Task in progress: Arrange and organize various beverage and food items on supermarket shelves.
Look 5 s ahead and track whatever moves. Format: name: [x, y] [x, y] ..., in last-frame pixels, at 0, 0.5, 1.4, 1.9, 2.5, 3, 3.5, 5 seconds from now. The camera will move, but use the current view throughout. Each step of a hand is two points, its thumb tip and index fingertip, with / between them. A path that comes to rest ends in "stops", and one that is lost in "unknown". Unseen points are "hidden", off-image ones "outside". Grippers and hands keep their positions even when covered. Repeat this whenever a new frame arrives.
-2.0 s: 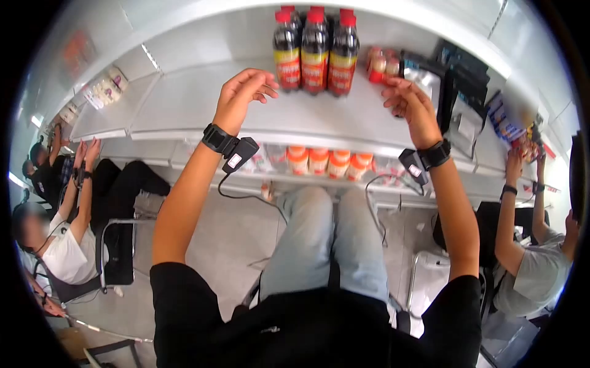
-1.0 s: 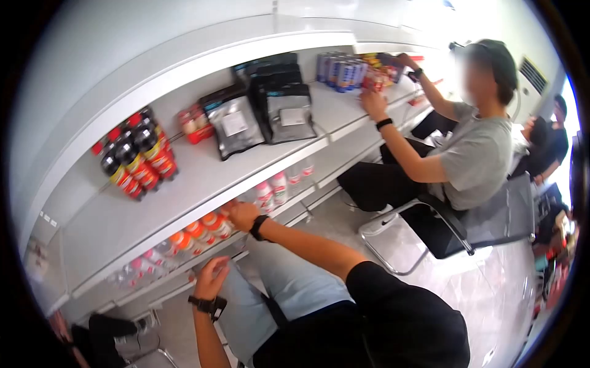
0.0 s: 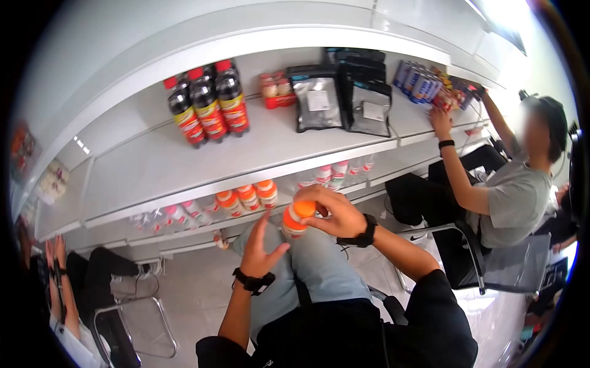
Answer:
orange-capped milk drink bottle: [298, 216] [245, 221] [156, 161] [157, 127] [172, 118] [166, 105] stops
orange-capped milk drink bottle: [230, 202] [230, 202] [230, 202] [230, 202] [230, 202] [230, 202] [230, 202] [167, 153]
left hand: [288, 245]/[270, 214] [260, 237]/[243, 213] [166, 183]/[156, 166] [165, 147]/[159, 141] [174, 131]/[173, 119] [167, 160]/[166, 149] [226, 199]/[217, 188] [170, 188]/[159, 165]
right hand: [306, 223]/[298, 198] [262, 227]/[258, 186] [174, 186]/[182, 162] [171, 161]/[174, 142] [176, 150]/[179, 131] [195, 163]/[189, 156] [278, 213]/[270, 209] [171, 180]/[173, 150]

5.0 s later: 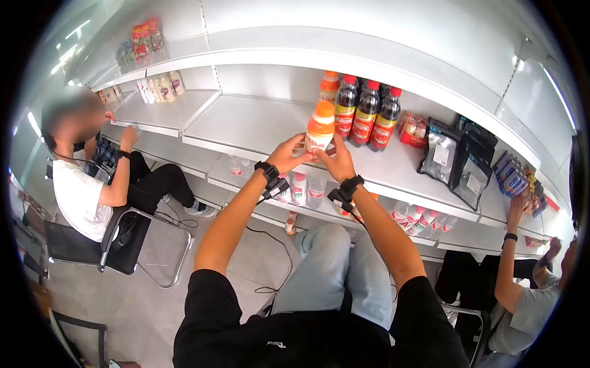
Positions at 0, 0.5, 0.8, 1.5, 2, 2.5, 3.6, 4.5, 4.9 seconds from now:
orange-capped milk drink bottle: [320, 130] [312, 111] [321, 104] [326, 101] [326, 101] [342, 94] stops
orange-capped milk drink bottle: [346, 210] [346, 210] [346, 210] [346, 210] [346, 210] [346, 210] [345, 212] [299, 148] [290, 121]
left hand: [310, 157]/[308, 135] [309, 133]/[302, 119] [318, 123]/[311, 114] [325, 120]/[317, 113] [326, 119]/[316, 109] [330, 197]/[334, 196] [348, 210]/[353, 189] [307, 167]/[304, 151] [295, 136]/[295, 128]
right hand: [315, 152]/[327, 131] [316, 143]/[322, 128] [316, 147]/[318, 133] [319, 144]/[318, 136] [319, 143]/[322, 135] [371, 204]/[366, 200] [351, 240]/[360, 210] [347, 192]/[351, 170] [380, 175]/[380, 166]

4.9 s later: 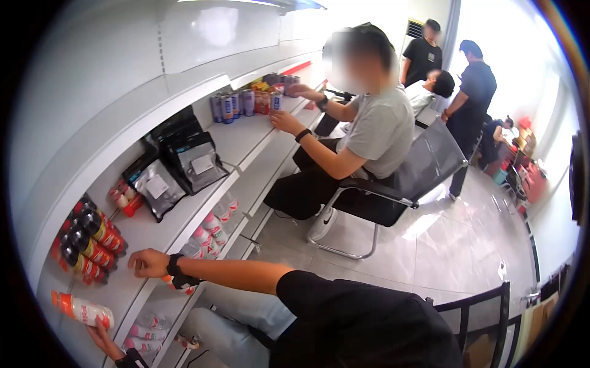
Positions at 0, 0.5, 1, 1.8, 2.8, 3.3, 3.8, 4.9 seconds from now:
orange-capped milk drink bottle: [83, 311] [81, 300] [79, 296] [74, 284] stops
orange-capped milk drink bottle: [180, 284] [180, 284] [180, 284] [180, 284] [180, 284] [180, 284] [180, 284] [181, 303]
left hand: [94, 320]/[89, 313] [91, 309]/[83, 302] [85, 307]/[79, 302] [93, 307]/[85, 303] [89, 308]/[81, 303] [170, 309]/[168, 305] [175, 299]/[161, 288] [188, 310]/[167, 297]
right hand: [140, 274]/[132, 267] [139, 271]/[134, 267] [136, 278]/[133, 273] [102, 323]/[87, 308] [147, 316]/[141, 317] [243, 263]/[236, 262] [245, 264]/[238, 263] [219, 306]/[195, 284]

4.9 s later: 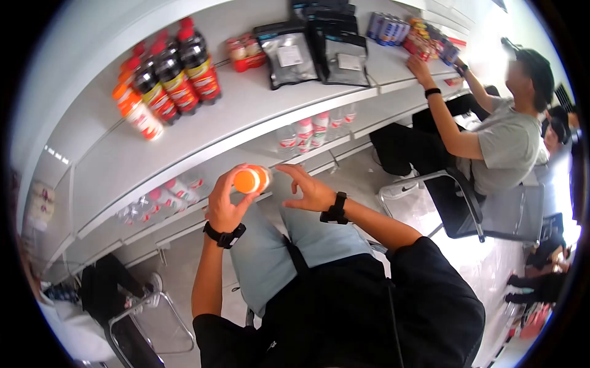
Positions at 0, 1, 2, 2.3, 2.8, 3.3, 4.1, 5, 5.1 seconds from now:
orange-capped milk drink bottle: [139, 113] [139, 113] [139, 113] [139, 113] [139, 113] [139, 113] [136, 111] [126, 114] [123, 112]
orange-capped milk drink bottle: [251, 180] [132, 143] [112, 143] [121, 138] [109, 139] [124, 107] [110, 90] stops
left hand: [255, 192]/[243, 167] [156, 173]/[136, 154] [129, 163]/[123, 148] [138, 163]/[132, 149] [132, 156]/[122, 145] [136, 111]/[126, 111] [149, 130]/[137, 122] [134, 125]/[124, 119] [131, 126]/[120, 121]
right hand: [287, 205]/[279, 169] [149, 174]/[144, 136] [146, 176]/[139, 152] [152, 184]/[144, 148] [164, 144]/[157, 141] [160, 145]/[159, 142] [160, 137]/[162, 138] [166, 137]/[162, 136] [169, 136]/[165, 136]

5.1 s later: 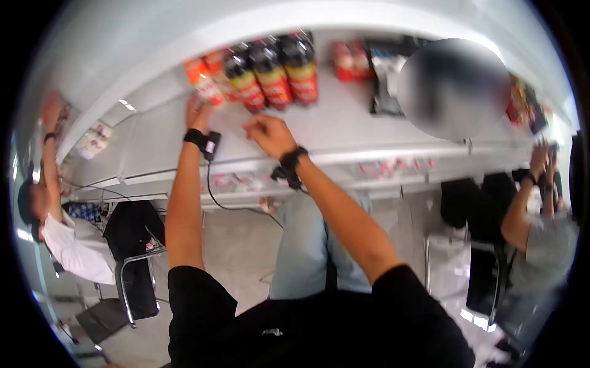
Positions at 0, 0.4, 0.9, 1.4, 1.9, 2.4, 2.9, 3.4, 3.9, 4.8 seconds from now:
clear water bottle with red label: [368, 165] [368, 165] [369, 164] [364, 165] [352, 168] [351, 198] [356, 251] [327, 226] [240, 213] [181, 124]
left hand: [210, 100]/[199, 91] [292, 205]/[298, 195] [381, 165]/[368, 143] [372, 170]/[363, 153] [356, 171]/[347, 159] [358, 211]/[359, 194] [348, 276]/[355, 258] [318, 257]/[307, 219] [263, 237]/[246, 211] [180, 138]/[175, 122]
right hand: [252, 131]/[248, 129] [345, 185]/[339, 180] [435, 205]/[431, 194] [480, 200]/[476, 188] [488, 209]/[486, 196] [444, 211]/[443, 199] [352, 256]/[354, 228] [327, 254]/[331, 221] [268, 242]/[261, 209] [190, 149]/[191, 121]

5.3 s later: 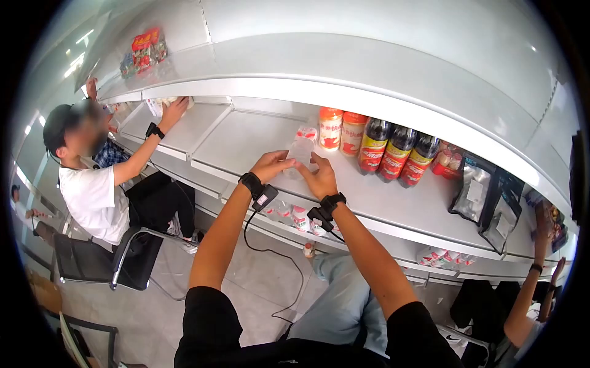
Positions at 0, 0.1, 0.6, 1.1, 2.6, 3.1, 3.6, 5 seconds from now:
clear water bottle with red label: [301, 151] [300, 143] [292, 133] [308, 124] [312, 103] stops
clear water bottle with red label: [472, 260] [472, 260] [472, 260] [472, 260] [472, 260] [472, 260] [471, 261] [404, 286]
left hand: [296, 163]/[295, 154] [293, 164]/[290, 149] [295, 164]/[285, 140] [306, 135]/[302, 119] [358, 255]/[363, 244] [414, 289]/[420, 282] [394, 293]/[399, 284] [395, 309]/[397, 276]
right hand: [298, 167]/[313, 154] [299, 170]/[312, 148] [304, 176]/[308, 145] [306, 174]/[301, 160] [406, 279]/[403, 273] [466, 282]/[473, 275] [478, 253]/[485, 250] [410, 292]/[426, 277]

